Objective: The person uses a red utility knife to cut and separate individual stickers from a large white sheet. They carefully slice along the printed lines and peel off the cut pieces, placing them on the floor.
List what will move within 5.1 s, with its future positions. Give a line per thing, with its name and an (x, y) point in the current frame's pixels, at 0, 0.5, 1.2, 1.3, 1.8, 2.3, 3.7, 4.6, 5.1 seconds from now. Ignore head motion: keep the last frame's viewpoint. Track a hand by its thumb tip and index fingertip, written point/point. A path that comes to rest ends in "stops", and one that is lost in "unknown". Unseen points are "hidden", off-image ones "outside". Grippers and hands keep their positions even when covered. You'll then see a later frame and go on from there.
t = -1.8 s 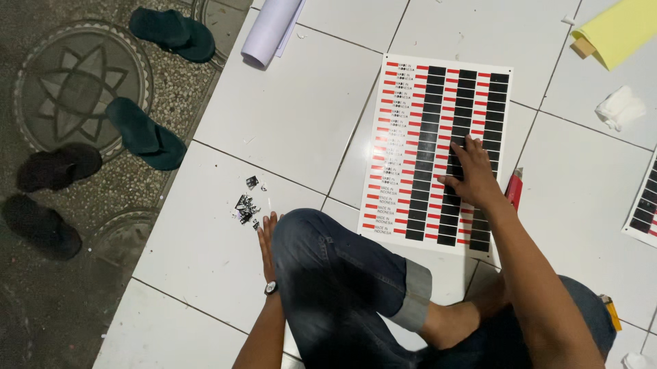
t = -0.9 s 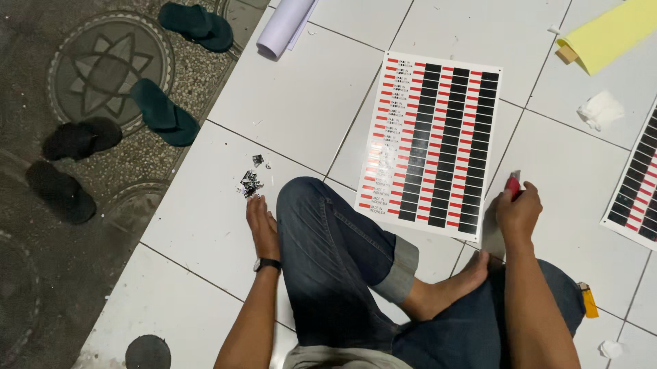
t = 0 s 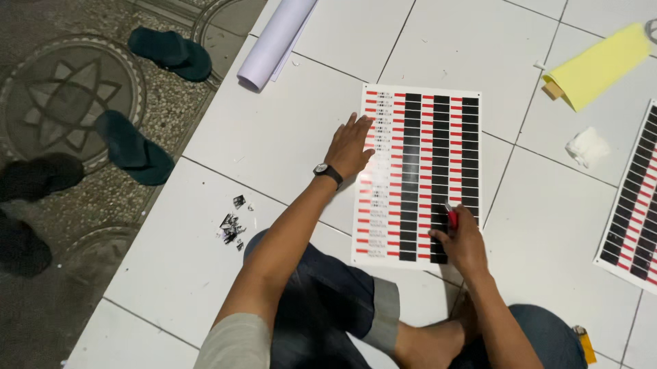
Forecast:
red utility knife: (453, 218) (484, 188) (378, 151) (376, 150) (362, 170) (360, 186) (360, 186) (384, 169) (386, 150)
white sticker sheet with red flags, black blocks and lettering: (418, 176) (443, 170) (438, 159) (437, 156) (429, 151) (428, 152) (427, 152) (436, 157) (433, 160)
left hand: (372, 152)/(370, 122) (362, 159)/(366, 132) (366, 137)/(367, 112) (366, 137)/(366, 110) (351, 129)/(363, 108) (350, 133)/(359, 110) (353, 131)/(359, 111) (362, 141)/(363, 106) (363, 142)/(366, 107)
right hand: (430, 234)/(455, 211) (474, 193)/(485, 175) (377, 157)/(378, 148) (377, 156)/(378, 148) (363, 179)/(365, 164) (373, 155)/(369, 142) (376, 154)/(369, 145) (385, 173)/(383, 166) (387, 155)/(385, 147)

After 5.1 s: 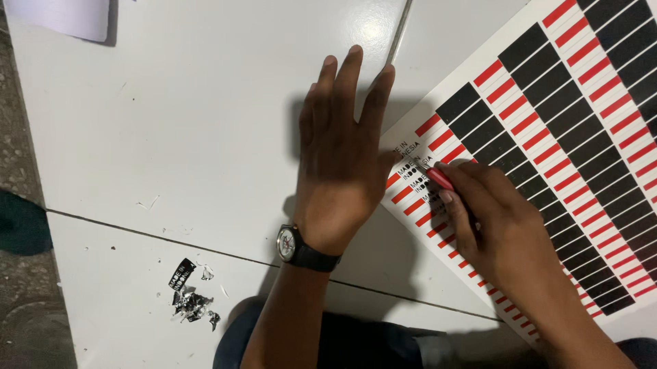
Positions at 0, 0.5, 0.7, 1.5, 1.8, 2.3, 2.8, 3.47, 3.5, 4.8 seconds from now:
red utility knife: (442, 180) (438, 177) (438, 177) (439, 178) (439, 177) (438, 179) (438, 180) (437, 179) (437, 179) (572, 278)
left hand: (386, 147)/(388, 71) (391, 147)/(385, 70) (390, 147)/(384, 70) (387, 149)/(382, 69) (383, 147)/(382, 69) (386, 149)/(379, 70) (385, 147)/(380, 69) (385, 147)/(381, 69) (383, 146)/(381, 69) (373, 108)/(370, 57)
right hand: (447, 197)/(438, 167) (444, 194)/(438, 165) (443, 192)/(437, 165) (445, 196)/(439, 165) (445, 194)/(439, 167) (445, 196)/(436, 168) (444, 197)/(436, 168) (442, 198)/(437, 170) (442, 198)/(437, 169) (547, 286)/(582, 242)

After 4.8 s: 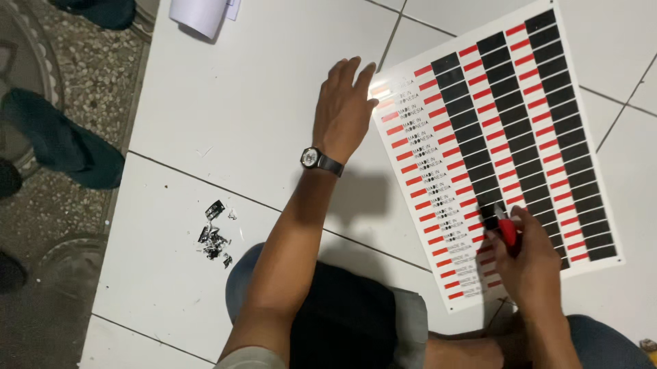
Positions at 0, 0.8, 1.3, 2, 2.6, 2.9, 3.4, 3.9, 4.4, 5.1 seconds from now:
red utility knife: (508, 232) (540, 227) (599, 352) (603, 347) (570, 353) (542, 321) (512, 286) (484, 231) (474, 227) (471, 225)
white sticker sheet with red flags, black blocks and lettering: (493, 159) (518, 142) (518, 142) (518, 142) (518, 142) (518, 142) (520, 144) (506, 170) (508, 174) (503, 181)
left hand: (371, 101)/(371, 66) (385, 189)/(386, 134) (308, 338)/(277, 299) (272, 327)/(274, 320) (403, 237)/(388, 214) (428, 229)/(405, 206) (441, 218)/(447, 159) (452, 196)/(484, 129) (444, 192)/(470, 123) (431, 175)/(469, 122)
right hand: (491, 238)/(515, 207) (523, 229)/(541, 213) (595, 341)/(574, 319) (611, 341)/(594, 322) (569, 338)/(553, 323) (541, 305)/(530, 295) (512, 273)/(517, 246) (474, 215)/(473, 218) (460, 203)/(458, 214) (458, 202)/(461, 219)

